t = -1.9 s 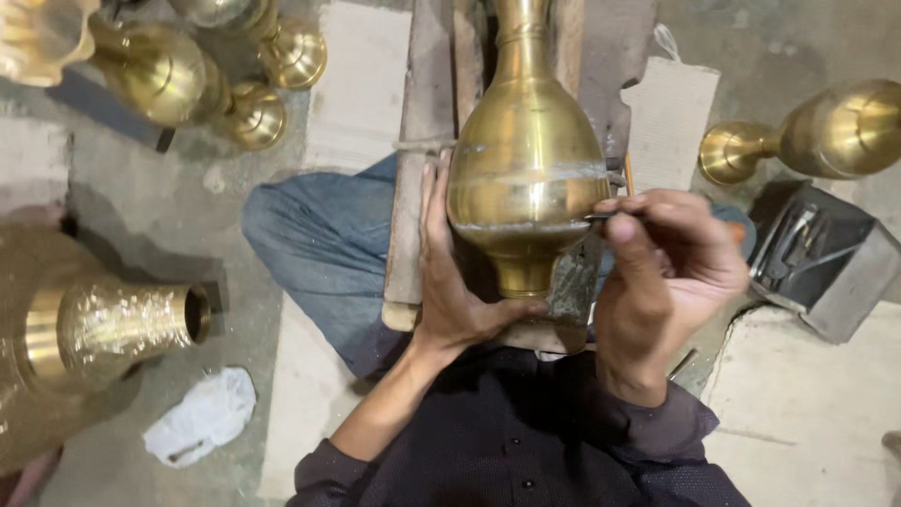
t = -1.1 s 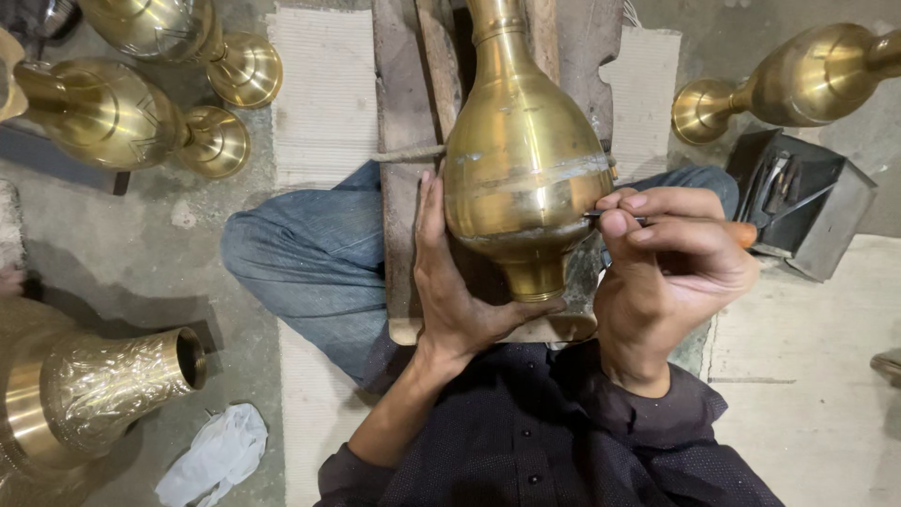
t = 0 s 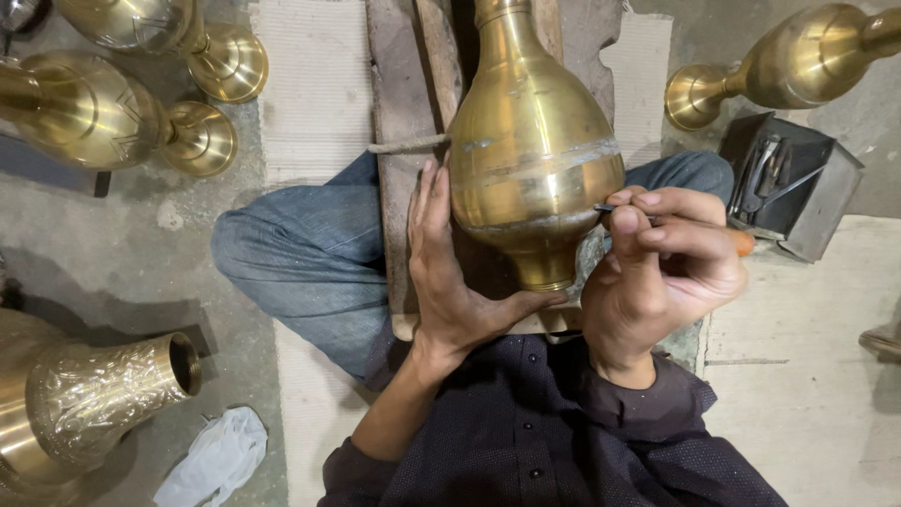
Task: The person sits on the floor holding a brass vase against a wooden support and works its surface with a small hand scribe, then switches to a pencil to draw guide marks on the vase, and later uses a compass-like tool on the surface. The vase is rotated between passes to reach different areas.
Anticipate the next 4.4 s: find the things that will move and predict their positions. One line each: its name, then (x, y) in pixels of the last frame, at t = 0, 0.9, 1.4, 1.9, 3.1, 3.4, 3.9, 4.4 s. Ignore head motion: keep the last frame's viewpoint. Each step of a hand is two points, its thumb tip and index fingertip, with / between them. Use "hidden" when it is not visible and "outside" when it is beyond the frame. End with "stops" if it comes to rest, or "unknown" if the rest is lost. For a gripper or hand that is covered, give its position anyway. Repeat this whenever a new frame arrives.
plain brass vase: (532, 141) (533, 142) (534, 144) (536, 144) (541, 126) (537, 113) (558, 116) (552, 120)
wooden-handled hand scribe: (670, 224) (664, 238) (658, 246) (655, 256) (659, 174) (676, 185) (806, 156) (720, 149)
left hand: (566, 292)/(443, 173) (567, 296)/(439, 174) (566, 293)/(438, 177) (567, 296)/(443, 177) (573, 293)/(456, 187) (561, 277)/(473, 177) (593, 276)/(475, 172) (593, 278)/(476, 176)
right hand: (624, 213)/(641, 246) (622, 219)/(640, 255) (611, 228)/(629, 263) (605, 236)/(622, 264) (618, 201)/(631, 126) (630, 234)/(641, 150) (725, 186)/(756, 144) (632, 169)/(653, 176)

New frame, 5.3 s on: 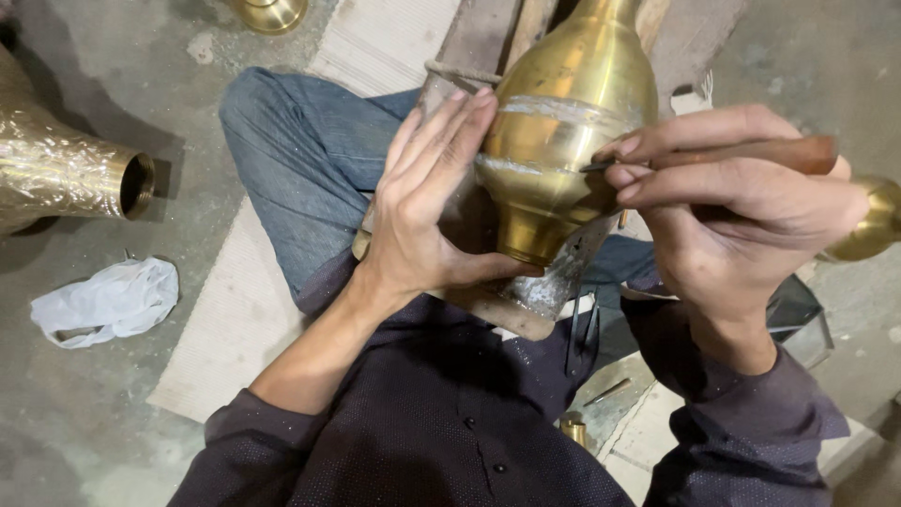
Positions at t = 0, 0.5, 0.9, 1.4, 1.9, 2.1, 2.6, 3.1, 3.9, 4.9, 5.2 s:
plain brass vase: (574, 106) (573, 114) (573, 121) (576, 127) (577, 131) (579, 129) (576, 127) (562, 108) (560, 92) (552, 90) (551, 93)
wooden-handled hand scribe: (711, 158) (717, 162) (717, 165) (715, 177) (720, 194) (726, 205) (720, 213) (679, 206) (662, 209) (641, 212) (639, 206)
left hand: (533, 259)/(482, 102) (537, 269)/(484, 107) (537, 270)/(486, 107) (536, 272)/(486, 113) (536, 277)/(490, 118) (538, 275)/(488, 116) (534, 273)/(482, 117) (509, 257)/(460, 102) (505, 260)/(467, 107) (496, 258)/(455, 100) (494, 258)/(453, 100)
right hand: (626, 164)/(630, 191) (620, 170)/(621, 200) (630, 182)/(628, 202) (631, 195)/(627, 210) (633, 210)/(630, 221) (641, 227)/(635, 230) (653, 229)/(644, 241) (637, 199)/(650, 223) (608, 184)/(622, 210) (594, 167)/(598, 203) (592, 165)/(607, 195)

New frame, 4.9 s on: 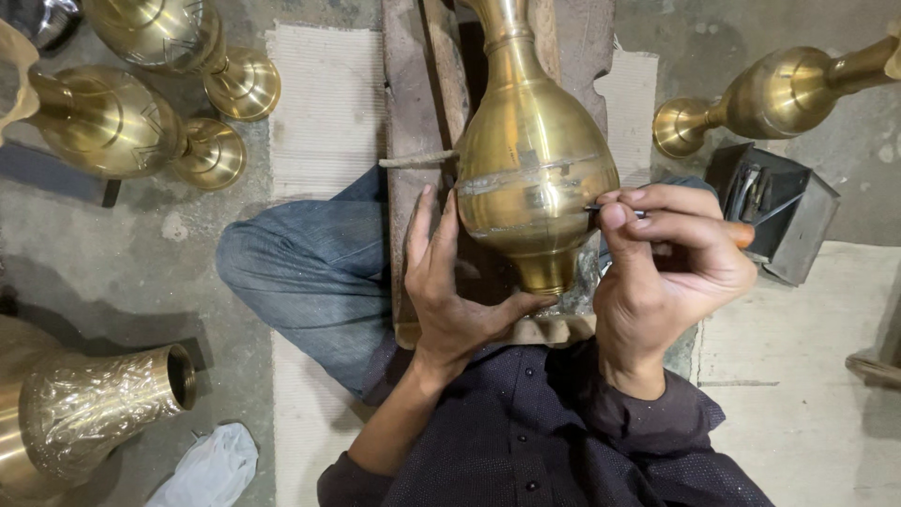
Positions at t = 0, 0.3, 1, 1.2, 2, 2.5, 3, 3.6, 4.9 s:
plain brass vase: (532, 148) (533, 151) (532, 150) (531, 150) (533, 150) (532, 151) (534, 149) (534, 148) (556, 127)
wooden-handled hand scribe: (664, 220) (663, 220) (657, 229) (658, 229) (646, 245) (638, 258) (635, 263) (628, 272) (778, 170)
left hand: (553, 298)/(458, 192) (551, 299)/(457, 193) (551, 300)/(452, 192) (549, 299)/(451, 194) (549, 298)/(450, 192) (549, 298)/(451, 192) (549, 299)/(453, 192) (549, 296)/(454, 191) (579, 281)/(464, 186)
right hand: (606, 201)/(624, 227) (607, 203)/(632, 220) (603, 207)/(625, 236) (605, 206)/(622, 234) (598, 221)/(616, 254) (596, 235)/(609, 264) (590, 238)/(602, 266) (570, 245)/(581, 273) (701, 208)/(722, 168)

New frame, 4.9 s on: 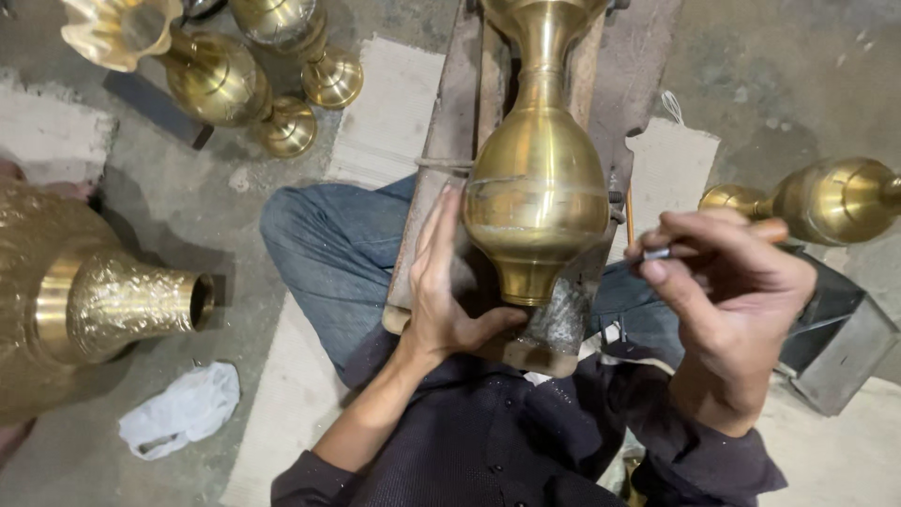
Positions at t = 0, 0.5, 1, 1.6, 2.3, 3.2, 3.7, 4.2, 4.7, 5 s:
plain brass vase: (538, 162) (530, 163) (536, 169) (537, 173) (535, 187) (534, 194) (533, 194) (530, 190) (522, 175) (518, 171)
wooden-handled hand scribe: (711, 242) (625, 189) (632, 195) (637, 197) (641, 208) (648, 214) (656, 230) (654, 235) (641, 237) (625, 240)
left hand: (529, 309)/(445, 193) (526, 299)/(451, 192) (534, 302)/(455, 197) (537, 310)/(459, 198) (535, 314)/(458, 202) (533, 318)/(458, 206) (530, 321)/(459, 208) (531, 317)/(455, 204) (516, 309)/(449, 200) (506, 310)/(444, 202)
right hand: (639, 262)/(661, 228) (568, 203)/(566, 198) (584, 208)/(577, 224) (601, 222)/(585, 238) (578, 229)/(588, 244) (592, 236)/(599, 256) (599, 253)/(603, 272) (610, 246)/(609, 270) (612, 238)/(626, 249) (581, 229)/(596, 247)

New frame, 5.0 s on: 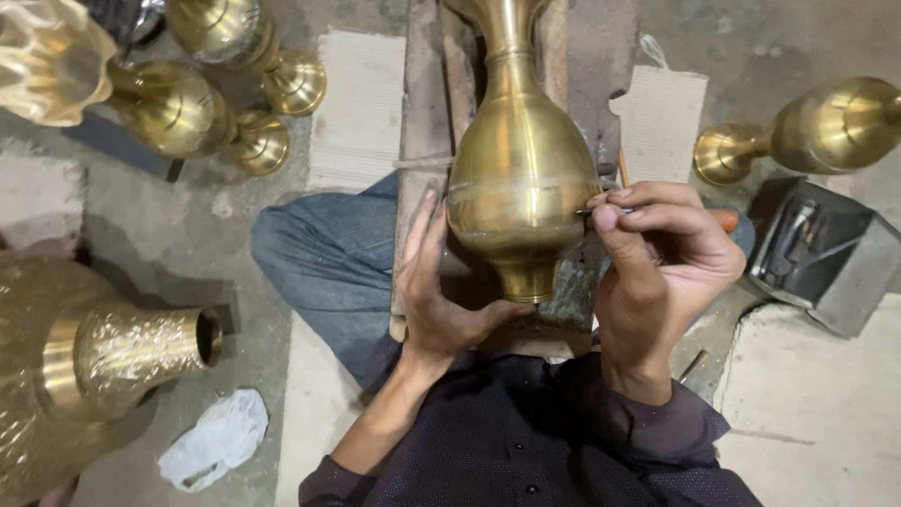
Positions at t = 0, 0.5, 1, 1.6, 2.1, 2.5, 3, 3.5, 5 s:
plain brass vase: (522, 155) (520, 167) (518, 168) (515, 173) (515, 173) (514, 172) (514, 174) (512, 175) (519, 154)
wooden-handled hand scribe: (653, 214) (649, 225) (645, 231) (635, 253) (631, 258) (622, 264) (611, 280) (597, 291) (653, 236)
left hand: (533, 302)/(449, 201) (532, 309)/(445, 209) (531, 312)/(441, 211) (526, 316)/(435, 210) (521, 314)/(436, 214) (521, 316)/(435, 211) (518, 315)/(434, 212) (515, 318)/(433, 212) (536, 306)/(435, 200)
right hand: (602, 209)/(623, 226) (597, 215)/(614, 242) (592, 219)/(612, 249) (587, 236)/(606, 272) (587, 241)/(606, 270) (582, 246)/(598, 277) (569, 252)/(584, 288) (554, 263)/(566, 293) (606, 260)/(626, 195)

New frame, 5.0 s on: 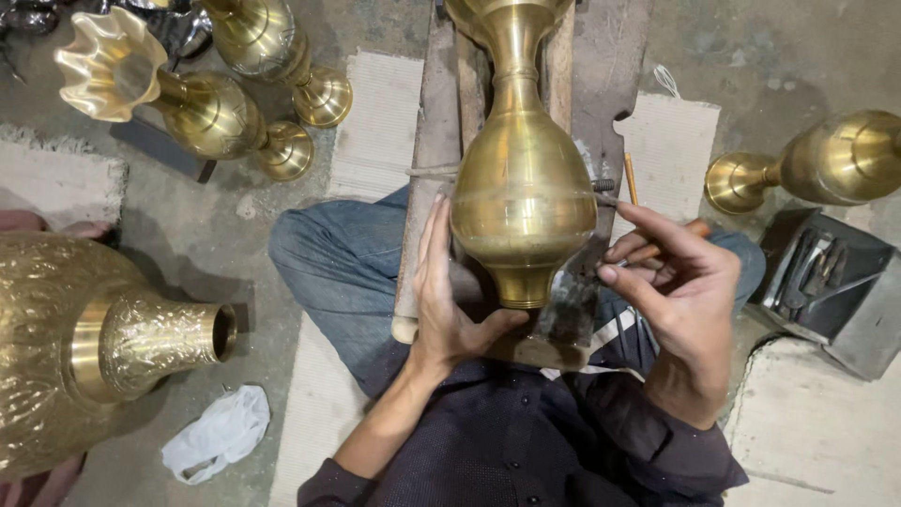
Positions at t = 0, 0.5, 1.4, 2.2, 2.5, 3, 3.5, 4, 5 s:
plain brass vase: (522, 166) (524, 165) (519, 153) (475, 142) (522, 139) (517, 145) (518, 136) stops
wooden-handled hand scribe: (650, 251) (641, 262) (606, 331) (635, 313) (697, 314) (762, 326) (733, 328) (719, 310) (676, 182)
left hand: (533, 313)/(442, 206) (516, 301)/(442, 197) (523, 79)/(520, 70) (480, 256)/(487, 236) (535, 240)/(534, 235) (535, 243)/(523, 217) (545, 238)/(514, 209) (552, 232)/(523, 229) (540, 234)/(503, 235)
right hand: (604, 272)/(625, 210) (607, 286)/(616, 233) (563, 360)/(562, 313) (598, 331)/(601, 288) (653, 325)/(668, 283) (719, 325)/(732, 302) (696, 324)/(709, 295) (684, 308)/(695, 280) (628, 181)/(652, 163)

